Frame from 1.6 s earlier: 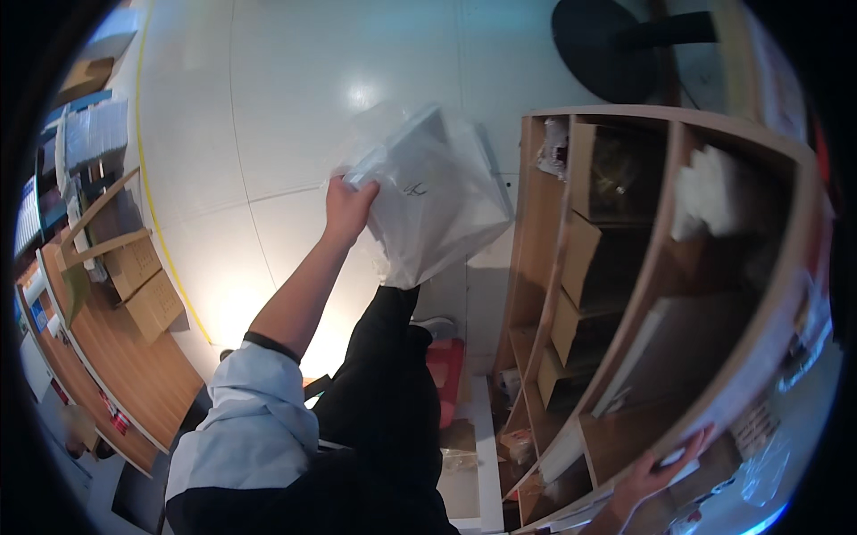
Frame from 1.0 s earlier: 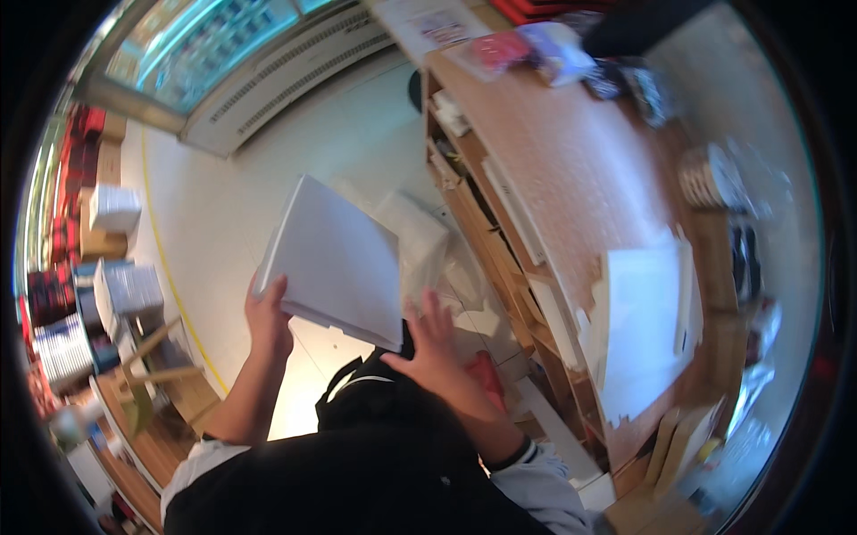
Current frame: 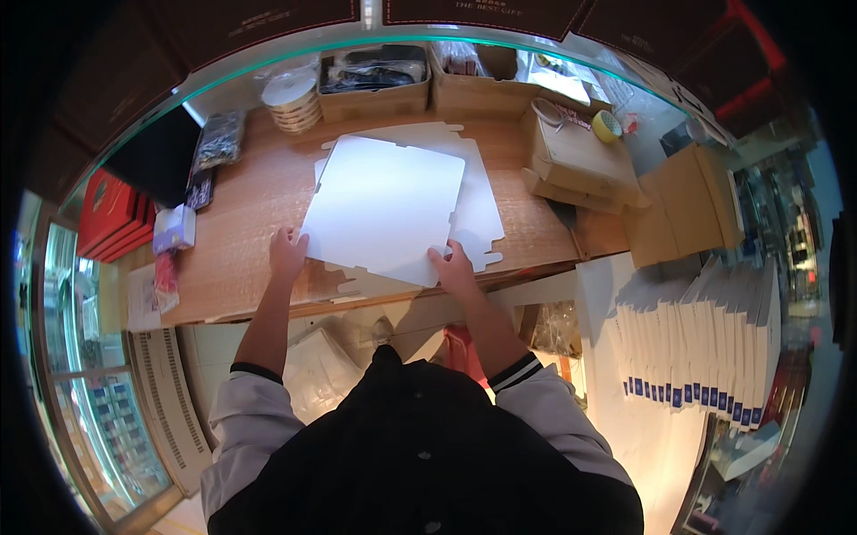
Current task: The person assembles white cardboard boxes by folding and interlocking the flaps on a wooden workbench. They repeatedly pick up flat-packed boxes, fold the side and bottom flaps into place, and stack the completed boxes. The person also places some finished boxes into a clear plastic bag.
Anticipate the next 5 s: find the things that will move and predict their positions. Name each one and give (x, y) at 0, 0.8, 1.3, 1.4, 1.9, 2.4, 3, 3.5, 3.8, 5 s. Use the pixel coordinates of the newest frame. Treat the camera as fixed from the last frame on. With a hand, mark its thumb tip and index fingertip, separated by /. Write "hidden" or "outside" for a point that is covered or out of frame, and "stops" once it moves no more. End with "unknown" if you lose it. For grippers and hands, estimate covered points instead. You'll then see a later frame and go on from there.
white cake box with blue print: (440, 227) (538, 343) (790, 347) (797, 355) hidden hidden hidden hidden hidden hidden
white die-cut cardboard box blank: (477, 207) (477, 207) (477, 207) (477, 207) (477, 207) (402, 206) (398, 204) (399, 199) (402, 193) (406, 186)
left hand: (304, 234)/(294, 232) (414, 314)/(432, 296) (533, 311)/(556, 288) (505, 315)/(522, 297) (374, 288)/(370, 261) (372, 289)/(370, 267) (375, 267)/(379, 258) (390, 268)/(383, 266) (376, 249)/(363, 246) (389, 258)/(388, 248)
right hand: (431, 249)/(444, 245) (609, 370)/(579, 340) (772, 426)/(771, 399) (784, 411)/(777, 390) (494, 312)/(501, 293) (449, 281)/(445, 262) (437, 253)/(443, 244) (404, 266)/(408, 266) (453, 250)/(462, 244) (500, 210)/(497, 217)

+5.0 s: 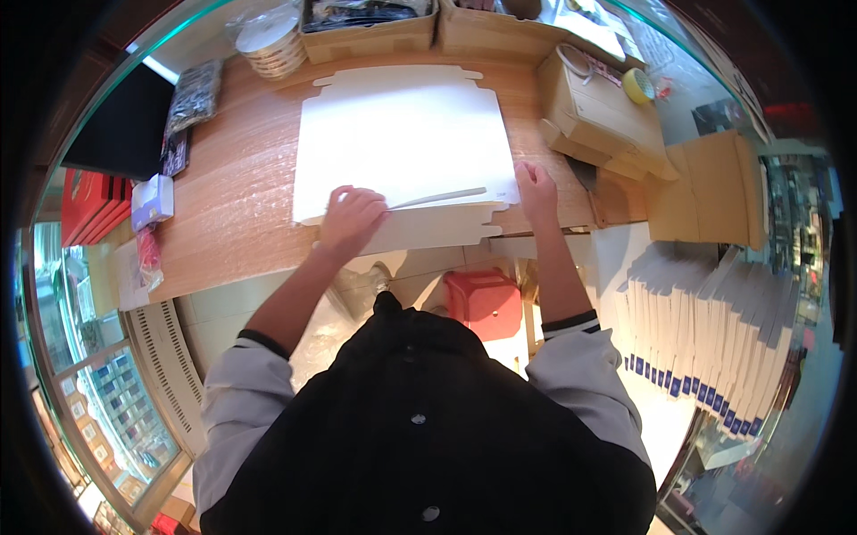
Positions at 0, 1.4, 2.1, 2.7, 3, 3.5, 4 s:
white die-cut cardboard box blank: (402, 138) (405, 149) (408, 138) (406, 138) (406, 135) (413, 135) (417, 167)
left hand: (383, 220)/(381, 209) (374, 236)/(371, 237) (369, 214)/(354, 211) (379, 207)/(372, 205) (371, 210)/(359, 219) (395, 219)/(395, 201) (407, 270)/(413, 244)
right hand: (511, 165)/(507, 170) (430, 225)/(435, 216) (445, 202)/(457, 191) (398, 208)/(408, 214) (441, 200)/(450, 209) (504, 164)/(500, 170) (485, 224)/(474, 219)

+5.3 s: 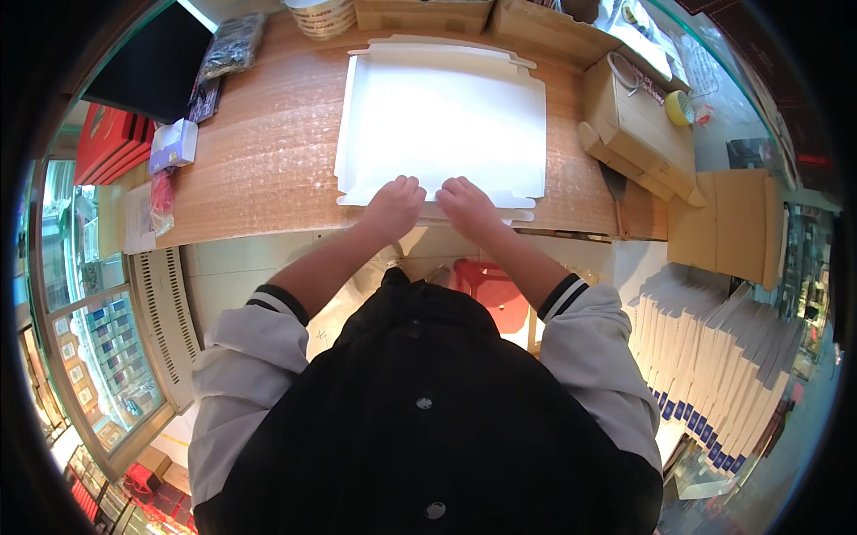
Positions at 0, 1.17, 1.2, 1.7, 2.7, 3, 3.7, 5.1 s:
white die-cut cardboard box blank: (443, 127) (441, 119) (440, 119) (458, 125) stops
left hand: (412, 208)/(410, 206) (394, 176)/(383, 187) (392, 177)/(382, 187) (410, 193)/(423, 176) (407, 200)/(409, 190) (411, 206)/(411, 202) (405, 199)/(392, 193) (416, 179)/(408, 172)
right hand: (445, 207)/(444, 203) (482, 183)/(489, 192) (483, 182)/(491, 192) (561, 167)/(553, 167) (475, 217)/(481, 206) (469, 207)/(478, 199) (445, 206)/(450, 205) (513, 187)/(513, 194)

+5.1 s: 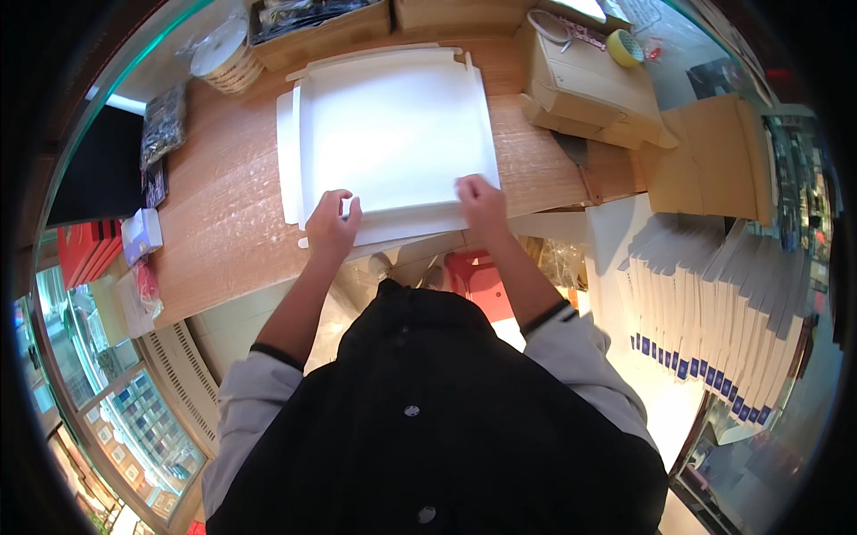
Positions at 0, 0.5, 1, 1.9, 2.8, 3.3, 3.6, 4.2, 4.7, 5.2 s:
white die-cut cardboard box blank: (394, 136) (394, 148) (386, 168) (393, 174) (380, 152) (380, 147) (382, 154) (411, 151) (385, 155) (377, 160)
left hand: (364, 205)/(354, 200) (385, 226)/(386, 216) (383, 247)/(384, 236) (321, 266)/(322, 256) (323, 236)/(321, 235) (334, 219)/(335, 212) (347, 245)/(335, 243) (376, 251)/(381, 246) (335, 239)/(336, 234) (364, 251)/(372, 249)
right hand: (465, 184)/(468, 190) (490, 214)/(484, 202) (472, 234)/(472, 230) (512, 236)/(515, 228) (464, 206)/(458, 205) (456, 200)/(453, 196) (462, 219)/(463, 213) (432, 237)/(426, 236) (444, 233)/(442, 228) (421, 268)/(418, 256)

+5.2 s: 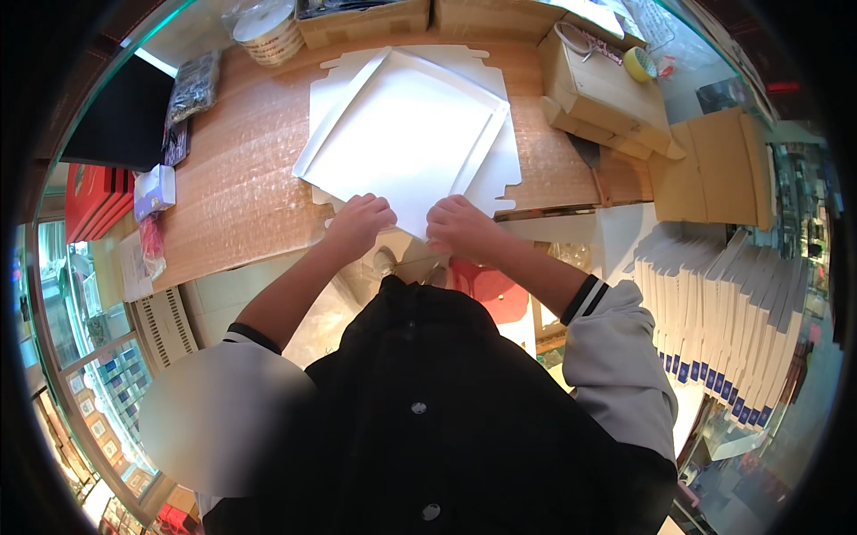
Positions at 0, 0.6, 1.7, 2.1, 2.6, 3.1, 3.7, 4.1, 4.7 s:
white die-cut cardboard box blank: (404, 140) (409, 163) (401, 154) (402, 147) (408, 145) (411, 145) (411, 144) (408, 141) (424, 138)
left hand: (381, 227)/(390, 226) (315, 200)/(310, 203) (323, 232)/(326, 223) (329, 220)/(330, 215) (338, 223)/(339, 211) (345, 220)/(348, 214) (358, 214)/(355, 208) (379, 228)/(366, 226) (398, 232)/(406, 223)
right hand: (436, 249)/(435, 236) (497, 165)/(506, 151) (498, 211)/(491, 202) (496, 203)/(493, 199) (491, 212)/(486, 201) (488, 207)/(486, 203) (479, 198)/(478, 194) (462, 212)/(463, 205) (449, 217)/(449, 216)

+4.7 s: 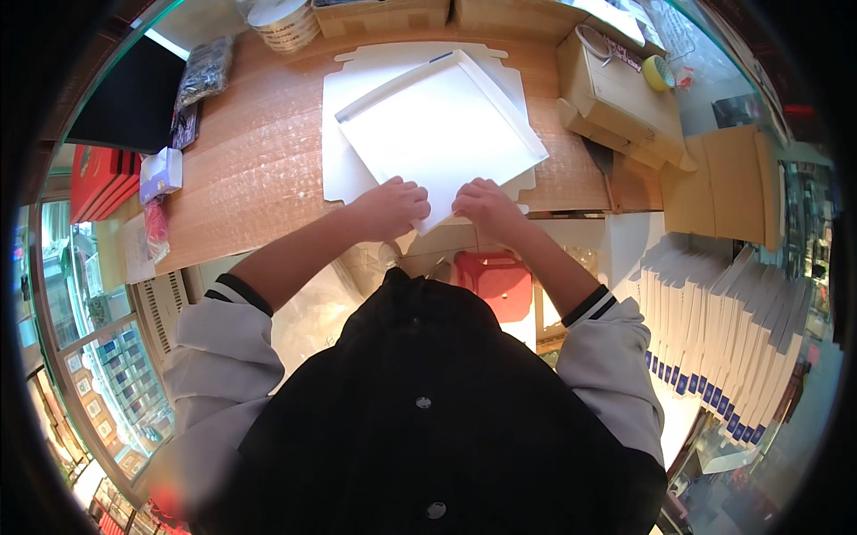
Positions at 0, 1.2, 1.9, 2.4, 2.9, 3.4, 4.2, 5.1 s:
clear plastic bag of white boards: (319, 305) (319, 305) (319, 305) (319, 305) (320, 310) (320, 298) (323, 318) (297, 322)
white die-cut cardboard box blank: (439, 134) (398, 135) (400, 134) (296, 200) hidden hidden hidden hidden
left hand: (407, 228)/(416, 219) (383, 210)/(387, 210) (411, 251)/(413, 237) (359, 350)/(361, 355) (330, 333)/(338, 340) (322, 290)/(322, 288) (321, 303)/(313, 304) (324, 345)/(316, 343)
right hand: (459, 215)/(459, 214) (435, 233)/(429, 217) (479, 193)/(492, 180) (308, 254)/(289, 243) (351, 298)/(347, 291) (319, 282)/(317, 286) (336, 310)/(334, 317) (301, 280)/(298, 273)

